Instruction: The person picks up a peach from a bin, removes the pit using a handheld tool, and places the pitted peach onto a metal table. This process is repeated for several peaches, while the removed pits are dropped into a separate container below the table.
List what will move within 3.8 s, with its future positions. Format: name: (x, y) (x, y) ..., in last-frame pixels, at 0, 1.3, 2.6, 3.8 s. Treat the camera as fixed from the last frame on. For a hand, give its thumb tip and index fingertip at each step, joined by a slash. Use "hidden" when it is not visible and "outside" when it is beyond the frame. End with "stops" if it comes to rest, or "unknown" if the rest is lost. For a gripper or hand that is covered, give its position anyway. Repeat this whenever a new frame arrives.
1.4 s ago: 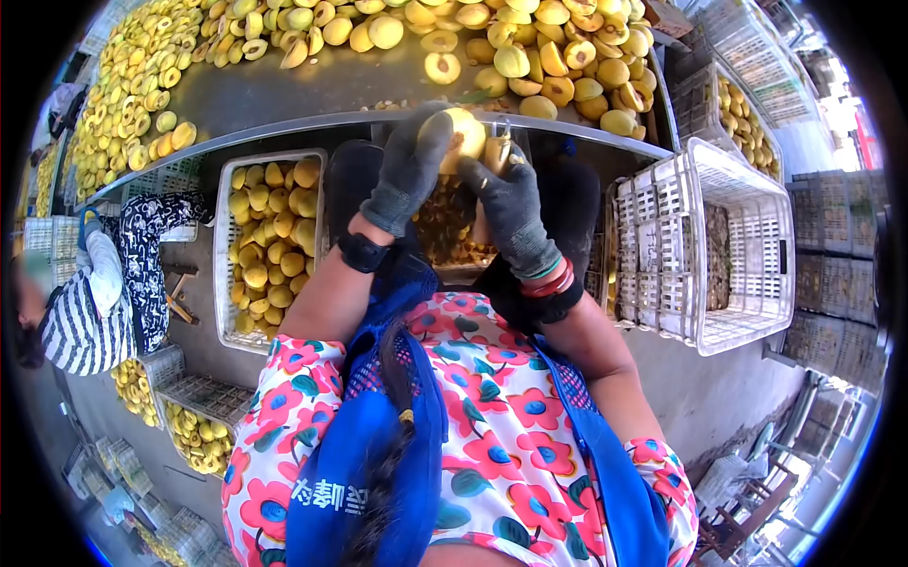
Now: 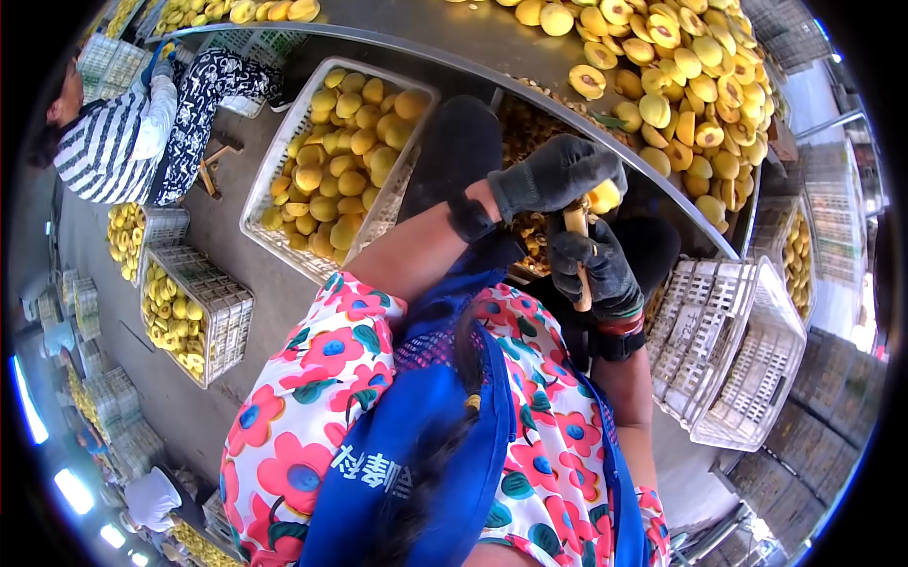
wooden-handled pitting tool: (576, 227) (547, 196) (619, 162) (587, 185)
yellow peach half: (586, 81) (586, 81) (609, 126) (468, 69)
left hand: (612, 181)/(618, 185) (360, 134)/(337, 119) (616, 119)/(608, 108) (440, 49)/(463, 53)
right hand: (568, 236)/(562, 238) (531, 208)/(536, 207) (598, 166)/(611, 159) (573, 186)/(568, 202)

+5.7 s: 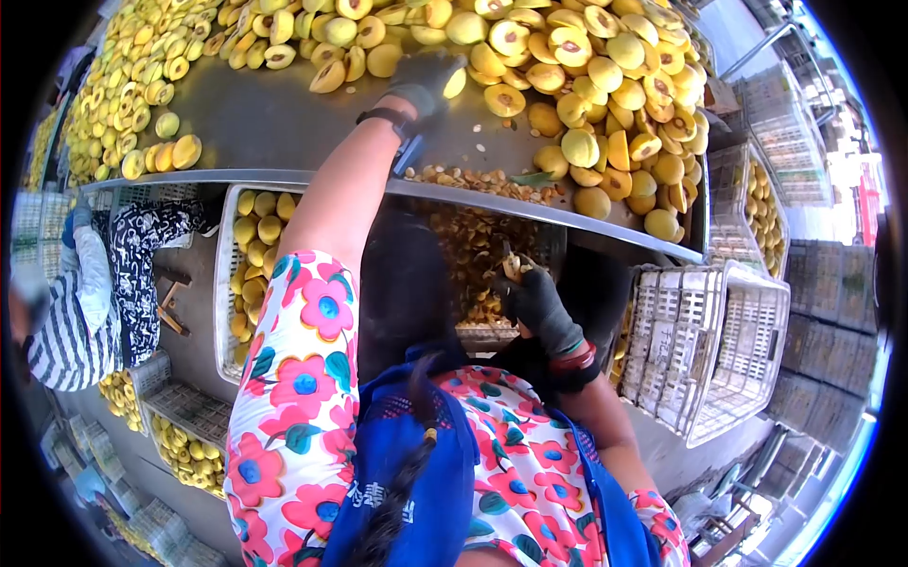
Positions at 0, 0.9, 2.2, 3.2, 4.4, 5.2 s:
wooden-handled pitting tool: (512, 266) (537, 285) (527, 304) (509, 302) (470, 280) (491, 276)
yellow peach half: (451, 81) (507, 248) (516, 269) (342, 231) hidden hidden
yellow peach half: (402, 129) (402, 129) (402, 129) (402, 129) (402, 129) (417, 145)
left hand: (449, 99)/(458, 60) (489, 240)/(511, 214) (519, 301)/(498, 237) (317, 237)/(328, 203) (237, 246)/(223, 243) (408, 142)/(413, 124)
right hand: (495, 281)/(501, 284) (517, 304)/(520, 283) (506, 325)/(504, 295) (492, 316)/(495, 321) (457, 296)/(460, 303) (478, 289)/(486, 274)

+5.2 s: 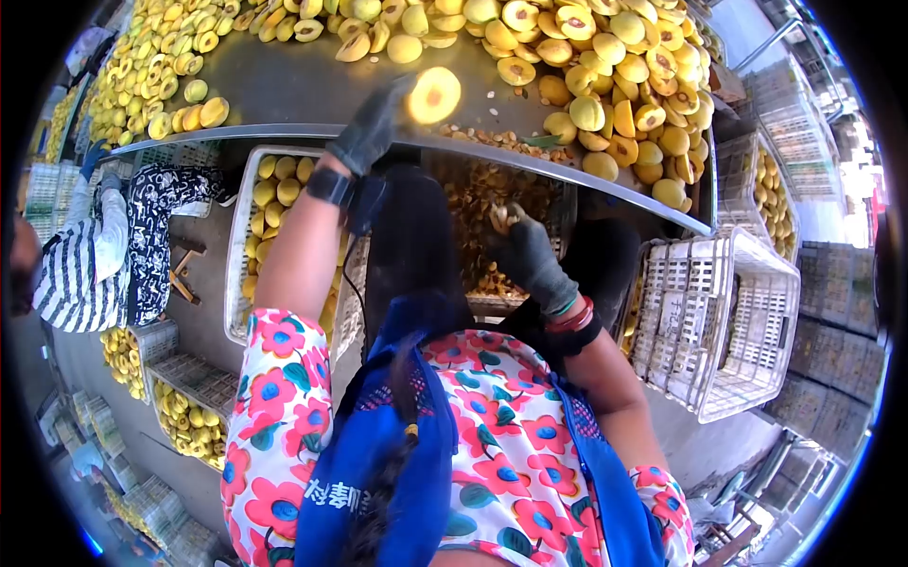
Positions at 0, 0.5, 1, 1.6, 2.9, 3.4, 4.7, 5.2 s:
wooden-handled pitting tool: (499, 218) (511, 210) (494, 221) (485, 224) (508, 233) (499, 237) (511, 155) (520, 168)
yellow peach half: (433, 95) (502, 180) (495, 182) (486, 184) (327, 156) hidden hidden hidden
bunch of peach halves: hidden hidden hidden hidden hidden hidden (405, 47) (479, 85)
left hand: (425, 84)/(430, 76) (500, 172)/(505, 164) (485, 166)/(483, 160) (473, 168)/(472, 163) (323, 166)/(310, 145) (270, 214)/(245, 211) outside (465, 59)/(454, 28)
right hand: (487, 229)/(495, 218) (494, 222)/(508, 209) (476, 247)/(469, 229) (470, 248)/(467, 252) (499, 240)/(504, 236) (486, 249)/(492, 244) (496, 159)/(501, 152) (505, 176)/(515, 173)

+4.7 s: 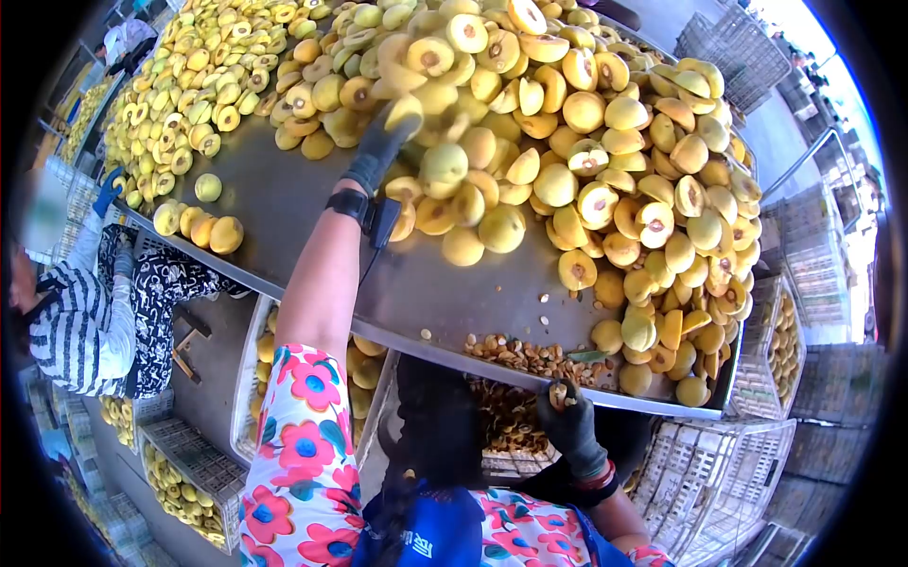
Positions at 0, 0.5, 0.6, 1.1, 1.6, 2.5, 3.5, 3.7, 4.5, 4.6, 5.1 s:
wooden-handled pitting tool: (559, 395) (565, 417) (573, 419) (604, 393) (589, 415) hidden (593, 527) (592, 516) (559, 518) (557, 518) (561, 525)
bunch of peach halves: (451, 191) (528, 259) (546, 270) (516, 275) (516, 275) (516, 275) (516, 275) hidden hidden hidden hidden
yellow peach half: hidden hidden hidden hidden hidden (559, 509) (546, 517) (550, 524) (535, 539) (540, 545) (552, 538)
left hand: (417, 117)/(413, 104) (532, 274)/(524, 220) (537, 285)/(524, 239) (318, 112)/(289, 102) (478, 226)/(463, 203) (570, 517)/(586, 490) (552, 527)/(550, 502) (559, 532)/(554, 509) (527, 556)/(538, 506) (538, 561)/(543, 512) (547, 557)/(547, 514)
right hand: (543, 396)/(550, 390) (549, 422)/(560, 422) (556, 423)/(568, 423) (587, 393)/(591, 390) (572, 416)/(575, 413) (587, 469)/(557, 451) (568, 526)/(590, 518) (572, 517)/(584, 510) (543, 524)/(553, 518) (543, 523)/(553, 519) (539, 533)/(555, 524)

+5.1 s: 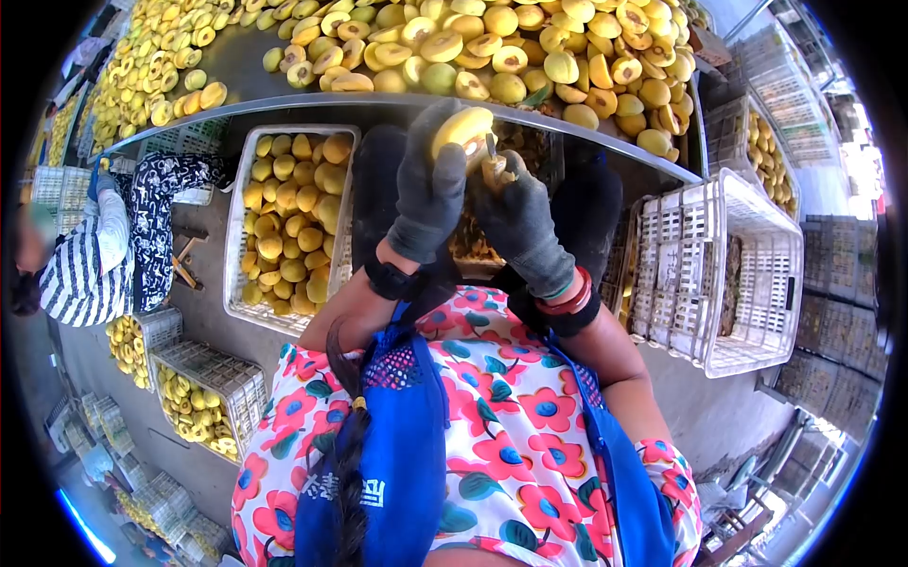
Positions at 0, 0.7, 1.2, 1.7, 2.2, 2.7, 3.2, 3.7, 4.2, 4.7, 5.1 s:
wooden-handled pitting tool: (494, 169) (488, 169) (498, 156) (507, 162) (496, 167) (487, 164) (489, 163) (490, 159) (488, 171) (489, 177) (487, 198)
yellow peach half: (463, 135) (468, 131) (461, 125) (467, 123) (479, 133) (468, 129) (472, 128) (466, 121) (469, 129) (480, 138) (477, 154)
left hand: (458, 147)/(449, 108) (471, 136)/(461, 104) (453, 121)/(451, 96) (472, 128)/(454, 94) (470, 133)/(463, 104) (458, 134)/(451, 102) (466, 142)/(458, 103) (453, 137)/(441, 90) (459, 147)/(451, 101) (477, 152)/(467, 110) (476, 151)/(482, 127)
right hand: (470, 182)/(487, 171) (461, 190)/(483, 162) (471, 176)/(485, 154) (484, 180)/(498, 164) (474, 176)/(483, 171) (470, 180)/(469, 161) (467, 178)/(474, 167) (463, 172)/(470, 158) (467, 191)/(458, 185) (469, 188)/(464, 174) (469, 220)/(470, 226)

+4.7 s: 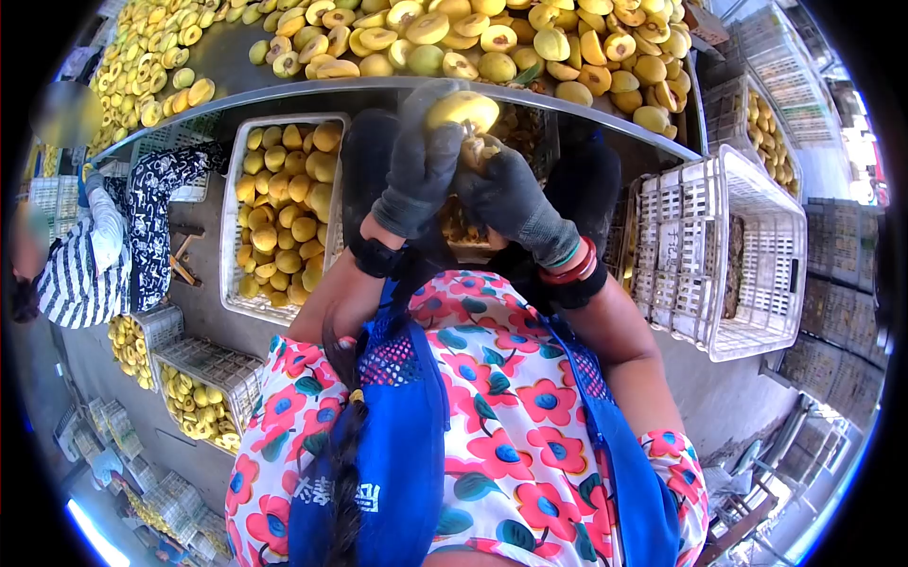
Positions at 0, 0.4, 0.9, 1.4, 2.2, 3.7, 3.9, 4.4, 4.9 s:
wooden-handled pitting tool: (475, 155) (473, 176) (479, 191) (487, 163) (456, 165) (429, 120) (440, 122) (445, 144) (437, 150)
yellow peach half: (463, 113) (461, 131) (477, 144) (363, 101) hidden hidden hidden hidden hidden
yellow peach half: hidden hidden hidden hidden hidden (368, 68) (408, 89) (426, 104) (423, 111)
left hand: (459, 128)/(449, 86) (458, 126)/(465, 102) (478, 146)/(489, 116) (320, 92)/(355, 79) (250, 208)/(229, 205) (362, 69)/(366, 48) (398, 88)/(402, 67) (422, 102)/(425, 82) (408, 106)/(424, 92)
right hand: (455, 166)/(449, 152) (455, 200)/(456, 207) (464, 215)/(473, 219) (469, 181)/(472, 187) (446, 174)/(449, 178) (416, 134)/(424, 121) (421, 135)/(438, 124) (429, 169)/(432, 178) (424, 174)/(425, 179)

